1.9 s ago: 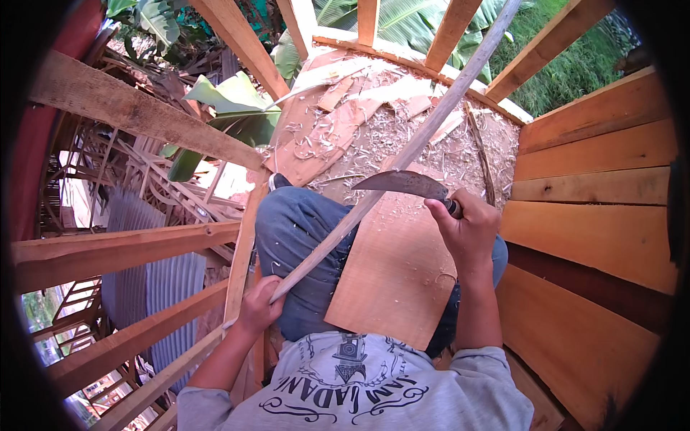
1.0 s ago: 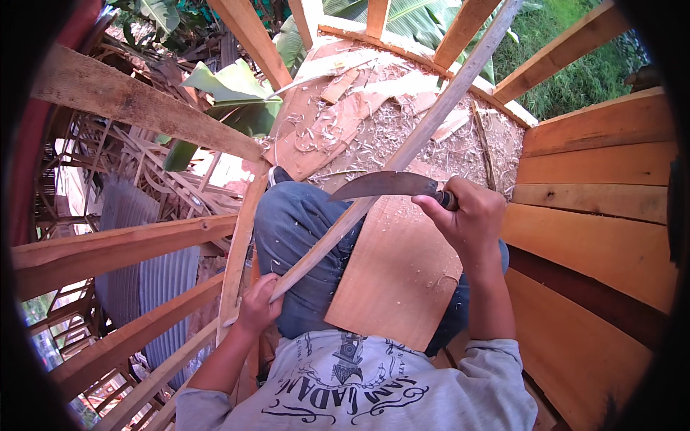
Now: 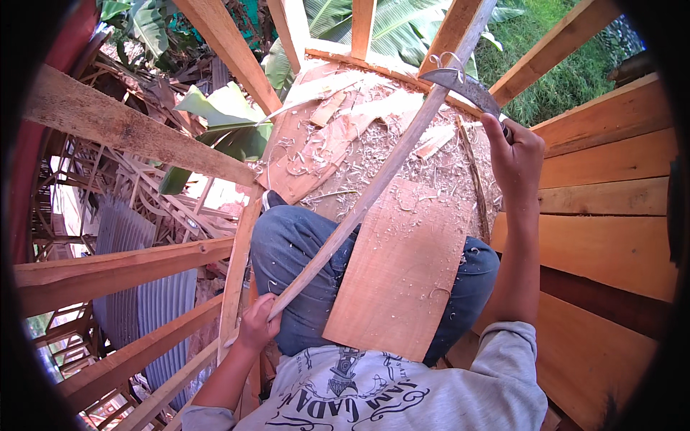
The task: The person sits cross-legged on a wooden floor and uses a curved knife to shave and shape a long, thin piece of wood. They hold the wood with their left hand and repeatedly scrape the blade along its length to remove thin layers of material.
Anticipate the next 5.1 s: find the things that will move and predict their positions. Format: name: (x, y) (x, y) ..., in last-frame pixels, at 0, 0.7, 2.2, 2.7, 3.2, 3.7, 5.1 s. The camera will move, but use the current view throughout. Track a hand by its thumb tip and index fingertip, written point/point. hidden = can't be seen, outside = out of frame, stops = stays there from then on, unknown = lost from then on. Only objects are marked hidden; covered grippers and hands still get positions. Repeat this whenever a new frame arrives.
curved knife: (472, 91) (409, 181) (344, 186) (475, 78) (383, 83) (457, 105) (379, 150)
long thin wooden stick: (376, 187) (362, 181) (336, 188) (347, 186) (331, 175) (363, 184) (356, 173)
right hand: (481, 114)/(494, 141) (418, 200)/(449, 215) (361, 200)/(403, 209) (476, 106)/(479, 147) (394, 101)/(420, 129) (447, 128)/(458, 162) (389, 160)/(444, 161)

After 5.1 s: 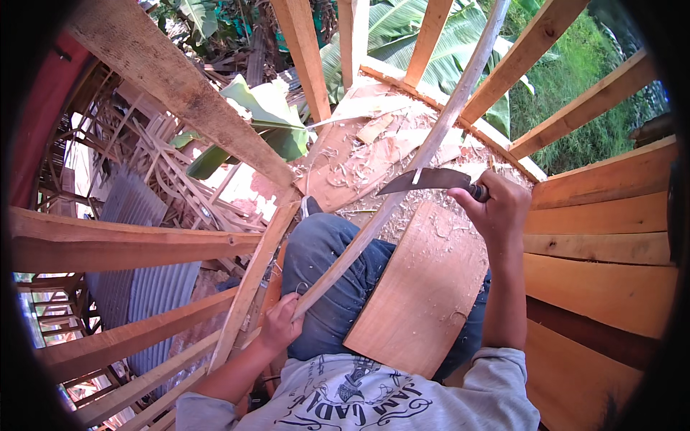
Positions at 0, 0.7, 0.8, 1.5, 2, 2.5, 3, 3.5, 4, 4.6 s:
curved knife: (436, 179) (472, 253) (470, 265) (417, 269) (427, 245) (433, 245) (431, 212) (471, 154) (505, 147) (438, 187)
long thin wooden stick: (397, 195) (434, 216) (437, 219) (406, 247) (385, 257) (379, 254) (376, 242) (376, 231) (380, 225) (375, 230)
left hand: (302, 312)/(297, 301) (309, 317)/(298, 305) (314, 319)/(300, 305) (327, 323)/(309, 291) (327, 320)/(311, 291) (328, 321)/(307, 291) (331, 316)/(309, 288) (334, 310)/(310, 287) stops
right hand: (444, 190)/(489, 199) (469, 266)/(482, 280) (467, 276)/(480, 291) (425, 288)/(447, 305) (434, 260)/(457, 278) (443, 261)/(465, 287) (438, 226)/(467, 247) (470, 172)/(487, 204) (506, 161)/(510, 193) (441, 203)/(466, 225)

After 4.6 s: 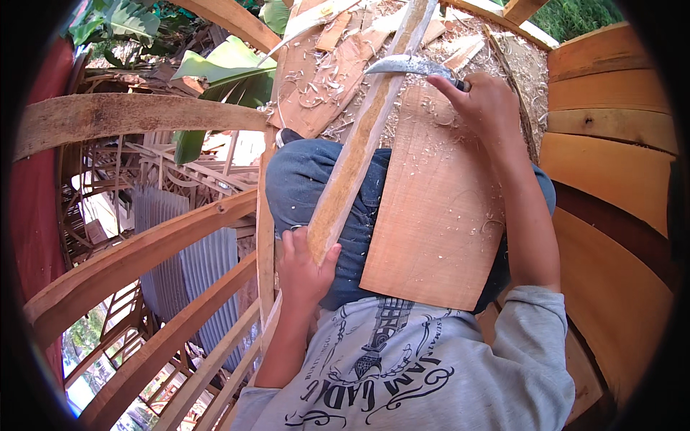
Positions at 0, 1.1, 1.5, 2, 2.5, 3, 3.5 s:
curved knife: (417, 67) (494, 49) (409, 84) (451, 10) (511, 75) (403, 166) (382, 196)
long thin wooden stick: (362, 140) (372, 117) (364, 134) (365, 141) (364, 129) (384, 142) (379, 158)
left hand: (337, 246)/(309, 231) (336, 246)/(309, 228) (333, 245)/(307, 227) (335, 245)/(308, 226) (325, 255)/(304, 229) (314, 288)/(316, 255) (315, 286)/(315, 253)
right hand: (427, 84)/(473, 105) (504, 73)/(528, 114) (421, 98)/(470, 118) (462, 19)/(502, 55) (517, 102)/(532, 140) (423, 188)/(450, 197) (409, 204)/(442, 207)

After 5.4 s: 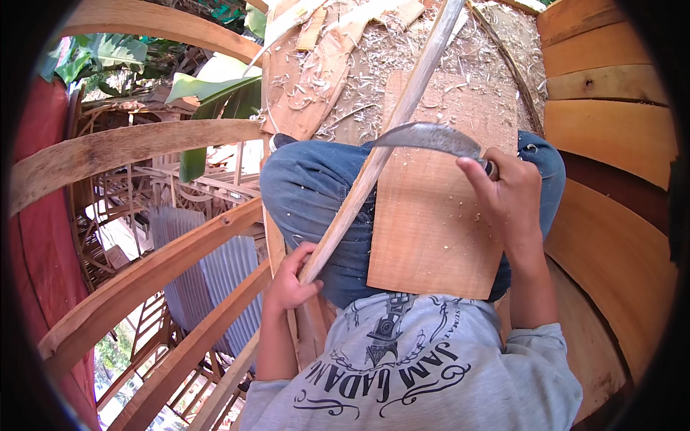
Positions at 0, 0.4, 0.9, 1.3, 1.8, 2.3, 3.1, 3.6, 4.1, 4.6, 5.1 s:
curved knife: (437, 137) (403, 155) (496, 52) (405, 136) (538, 13) (439, 74) (453, 77) (475, 7) outside (406, 128) (402, 29)
long thin wooden stick: (377, 159) (367, 166) (374, 158) (374, 169) (401, 162) (385, 152) (387, 147) (394, 136) (394, 118) (386, 122) (359, 124)
left hand: (321, 287)/(321, 253) (320, 288)/(321, 253) (321, 287)/(322, 252) (324, 286)/(322, 255) (324, 284)/(324, 251) (324, 284)/(324, 253) (324, 283)/(322, 252) (325, 281)/(324, 248) (325, 279)/(326, 247) (319, 281)/(323, 254) (314, 276)/(324, 251)
right hand: (454, 164)/(487, 180) (422, 171)/(465, 177) (498, 88)/(515, 124) (420, 153)/(470, 166) (533, 46)/(552, 93) (452, 96)/(502, 121) (476, 92)/(510, 123) (487, 24)/(528, 64) outside/(531, 38) (431, 130)/(472, 137) (415, 43)/(466, 68)

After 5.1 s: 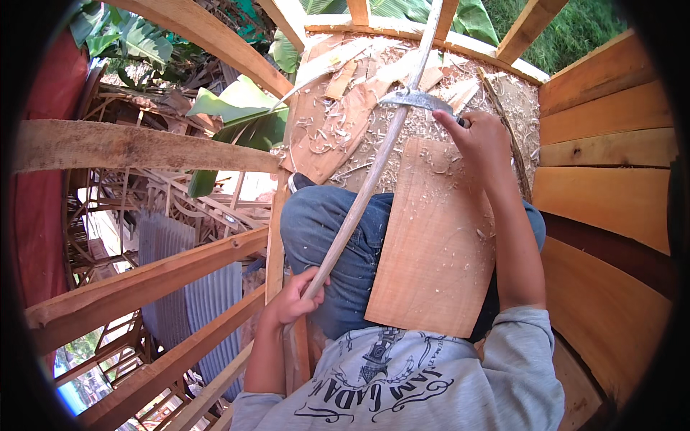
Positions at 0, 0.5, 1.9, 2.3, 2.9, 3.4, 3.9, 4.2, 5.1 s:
curved knife: (424, 101) (473, 33) (473, 74) (426, 135) (493, 60) (543, 82) (438, 191) (457, 148) (486, 76)
long thin wooden stick: (373, 178) (378, 175) (375, 171) (395, 186) (413, 182) (429, 181) (419, 185) (409, 188) (397, 194)
left hand: (316, 306)/(327, 285) (317, 305)/(327, 285) (310, 302)/(328, 283) (319, 308)/(332, 285) (321, 306)/(332, 281) (322, 308)/(331, 284) (335, 307)/(331, 280) (340, 304)/(332, 277) (342, 301)/(334, 278)
right hand: (433, 117)/(470, 140) (482, 50)/(500, 88) (479, 90)/(494, 123) (438, 151)/(475, 170) (500, 79)/(524, 114) (541, 101)/(550, 137) (447, 205)/(483, 215) (463, 162)/(497, 184) (492, 94)/(513, 130)

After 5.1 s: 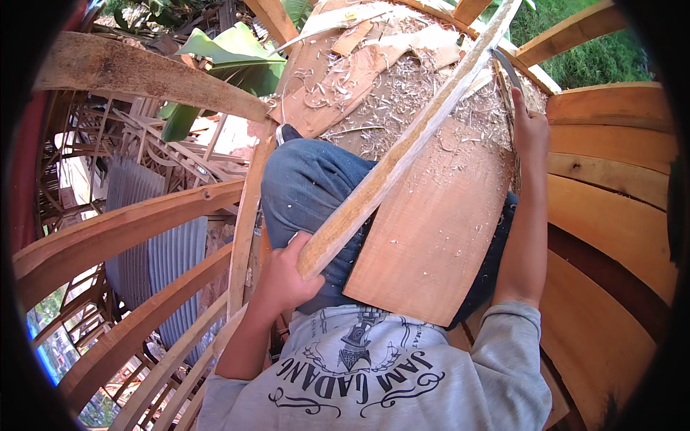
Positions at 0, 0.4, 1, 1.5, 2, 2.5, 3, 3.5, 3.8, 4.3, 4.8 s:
curved knife: (509, 70) (544, 109) (384, 280) (469, 247) (370, 294) (476, 196) (391, 272) (503, 167) (502, 190) (385, 240) (389, 226)
long thin wooden stick: (396, 164) (389, 162) (406, 211) (405, 254) (364, 256) (401, 256) (395, 243) (457, 258) (374, 214) (369, 212) (369, 207)
left hand: (319, 271)/(313, 244) (314, 271)/(313, 243) (357, 324)/(361, 294) (371, 352)/(372, 318) (357, 332)/(364, 289) (370, 338)/(366, 299) (370, 331)/(354, 288) (364, 345)/(362, 305) (332, 300)/(325, 267) (327, 284)/(322, 251) (322, 280)/(322, 245)
right hand: (511, 88)/(522, 129) (539, 118)/(531, 146) (401, 295)/(426, 289) (459, 274)/(477, 280) (386, 306)/(427, 302) (467, 230)/(479, 251) (408, 281)/(449, 282) (510, 213)/(506, 243) (500, 222)/(496, 251) (403, 257)/(435, 261) (401, 238)/(445, 243)

